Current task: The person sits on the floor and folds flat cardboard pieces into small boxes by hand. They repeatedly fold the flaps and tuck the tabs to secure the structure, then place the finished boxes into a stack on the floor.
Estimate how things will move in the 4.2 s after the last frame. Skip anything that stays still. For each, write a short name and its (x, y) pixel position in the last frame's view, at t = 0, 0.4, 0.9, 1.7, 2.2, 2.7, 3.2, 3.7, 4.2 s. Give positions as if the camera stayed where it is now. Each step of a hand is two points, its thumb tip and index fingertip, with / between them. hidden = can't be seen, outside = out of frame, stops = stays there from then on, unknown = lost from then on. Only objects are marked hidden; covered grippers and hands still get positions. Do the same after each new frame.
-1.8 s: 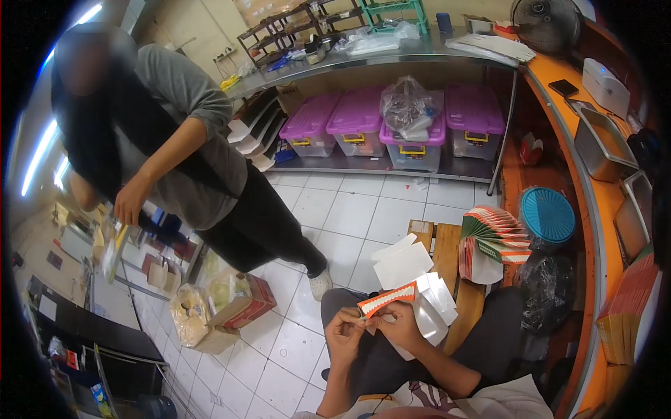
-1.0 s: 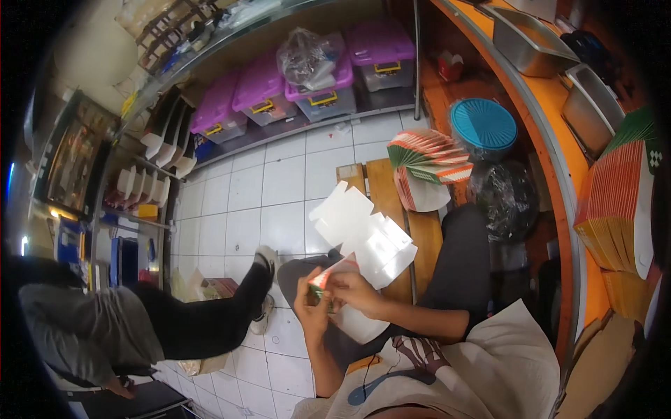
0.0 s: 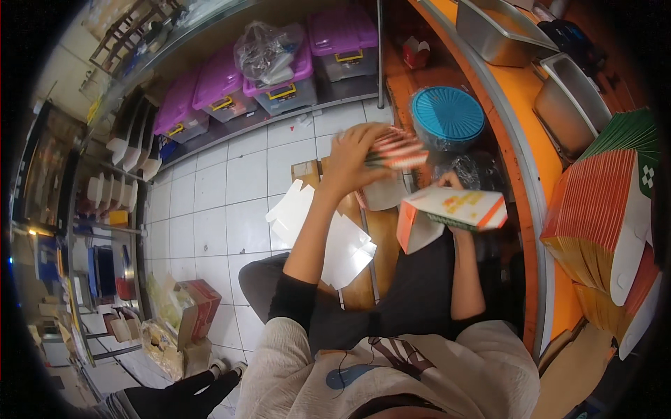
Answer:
orange, green and white cardboard box: (442, 212) (398, 174) hidden hidden hidden hidden hidden hidden hidden
orange, green and white cardboard box: (329, 237) (329, 237) (329, 237) (330, 232) (316, 232) (295, 225) (283, 231) (264, 209) (214, 276)
fanned stack of nested folded boxes: (390, 159) (387, 148) (375, 167) (350, 202) stops
left hand: (389, 171)/(384, 127) (386, 157)/(386, 139) (352, 172)/(336, 149) (332, 248)/(318, 241) (340, 254)/(312, 253) (326, 250)/(314, 242) (316, 260)/(290, 250) (288, 272)/(286, 266) (306, 269)/(305, 266)
right hand: (433, 193)/(439, 186) (392, 161)/(402, 146) (387, 169)/(398, 153) (370, 229)/(382, 214) (352, 237)/(358, 231) (338, 221)/(344, 211) (325, 236)/(326, 232) (313, 243)/(309, 243) (313, 258)/(298, 250)

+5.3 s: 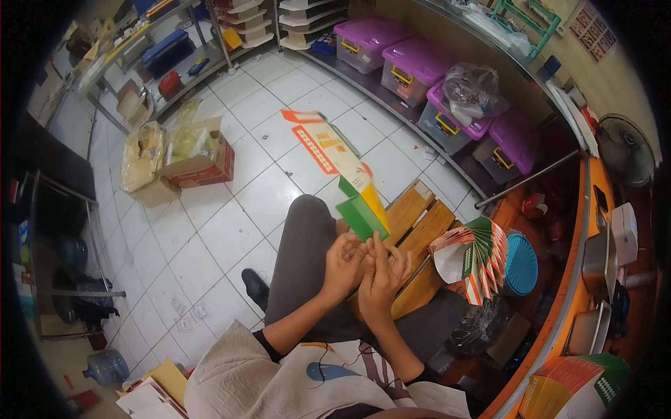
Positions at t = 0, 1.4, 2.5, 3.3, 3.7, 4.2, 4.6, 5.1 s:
orange, green and white cardboard box: (341, 173) (388, 184) (336, 251) (341, 245) (389, 253) (373, 218) (409, 242) (367, 236)
left hand: (366, 246)/(364, 240) (379, 270)/(383, 257) (373, 269)/(369, 256) (371, 275)/(372, 259) (370, 266)/(373, 266) (360, 251)/(369, 249) (358, 263)/(361, 256) (352, 263)/(350, 261)
right hand: (369, 258)/(376, 237) (386, 249)/(395, 243) (392, 257)/(394, 267) (390, 254)/(400, 257) (416, 243)/(426, 237) (391, 249)/(393, 249) (385, 255)/(384, 256) (358, 262)/(357, 263)

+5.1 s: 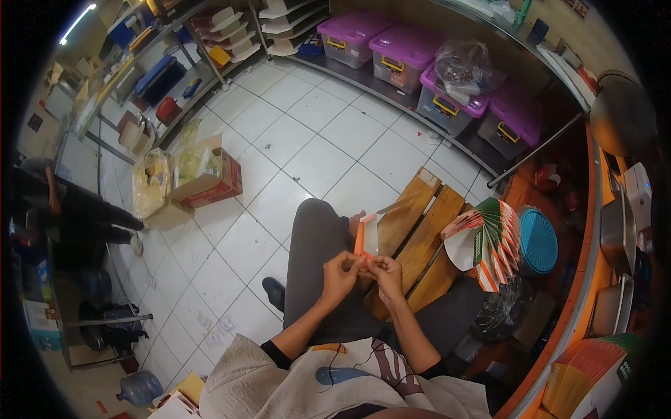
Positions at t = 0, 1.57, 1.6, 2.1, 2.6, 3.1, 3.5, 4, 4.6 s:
orange, green and white cardboard box: (375, 233) (392, 222) (392, 223) (395, 225) (389, 230) (402, 241) (389, 242) (388, 253) (398, 261)
left hand: (363, 261)/(361, 259) (370, 261)/(365, 252) (370, 262)/(365, 253) (375, 257)/(362, 235) (343, 246)/(340, 230) (358, 252)/(359, 244) (348, 242)/(351, 245) (355, 244)/(356, 248) (363, 256)/(360, 254)
right hand: (370, 259)/(369, 260) (373, 259)/(371, 257) (373, 260)/(372, 257) (369, 264)/(369, 260) (350, 260)/(351, 248) (376, 235)/(377, 238) (372, 243)/(372, 241) (365, 249)/(365, 242) (364, 257)/(367, 245)

